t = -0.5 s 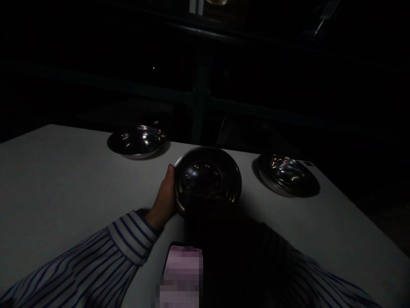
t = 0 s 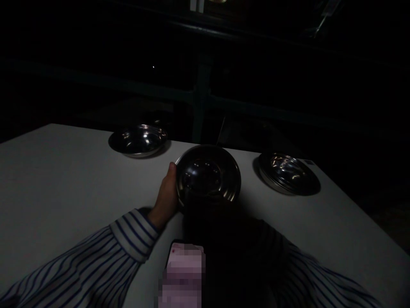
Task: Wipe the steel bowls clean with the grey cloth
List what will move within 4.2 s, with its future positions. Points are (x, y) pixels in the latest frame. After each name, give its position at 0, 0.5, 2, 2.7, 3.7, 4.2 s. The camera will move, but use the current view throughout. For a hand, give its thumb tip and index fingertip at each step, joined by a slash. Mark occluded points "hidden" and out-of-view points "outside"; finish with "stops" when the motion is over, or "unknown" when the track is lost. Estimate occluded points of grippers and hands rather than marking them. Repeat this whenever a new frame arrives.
steel bowl: (208, 180) (210, 179) (209, 181) (203, 183) (209, 194) (210, 191)
grey cloth: (204, 223) (198, 216) (208, 218) (231, 175) (207, 196) hidden
left hand: (172, 166)/(191, 166) (176, 163)/(194, 169) (177, 164)/(191, 165) (179, 158)/(191, 165) (187, 174)/(188, 183) (187, 178)/(194, 176)
right hand: (202, 217)/(188, 211) (193, 223)/(184, 212) (207, 212)/(200, 204) (243, 167)/(227, 167) (213, 191)/(206, 185) unknown

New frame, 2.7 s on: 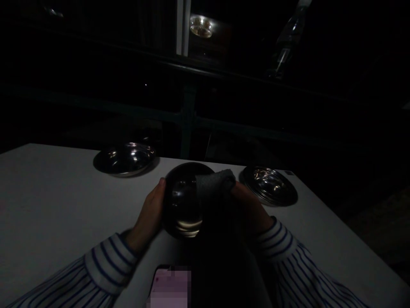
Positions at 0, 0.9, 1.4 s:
steel bowl: (190, 200) (196, 211) (197, 208)
grey cloth: (215, 192) (195, 213) hidden
left hand: (166, 177)/(178, 182) (174, 192)/(176, 201) (174, 196)/(181, 193)
right hand: (226, 184)/(211, 184) (200, 208)/(194, 201) unknown

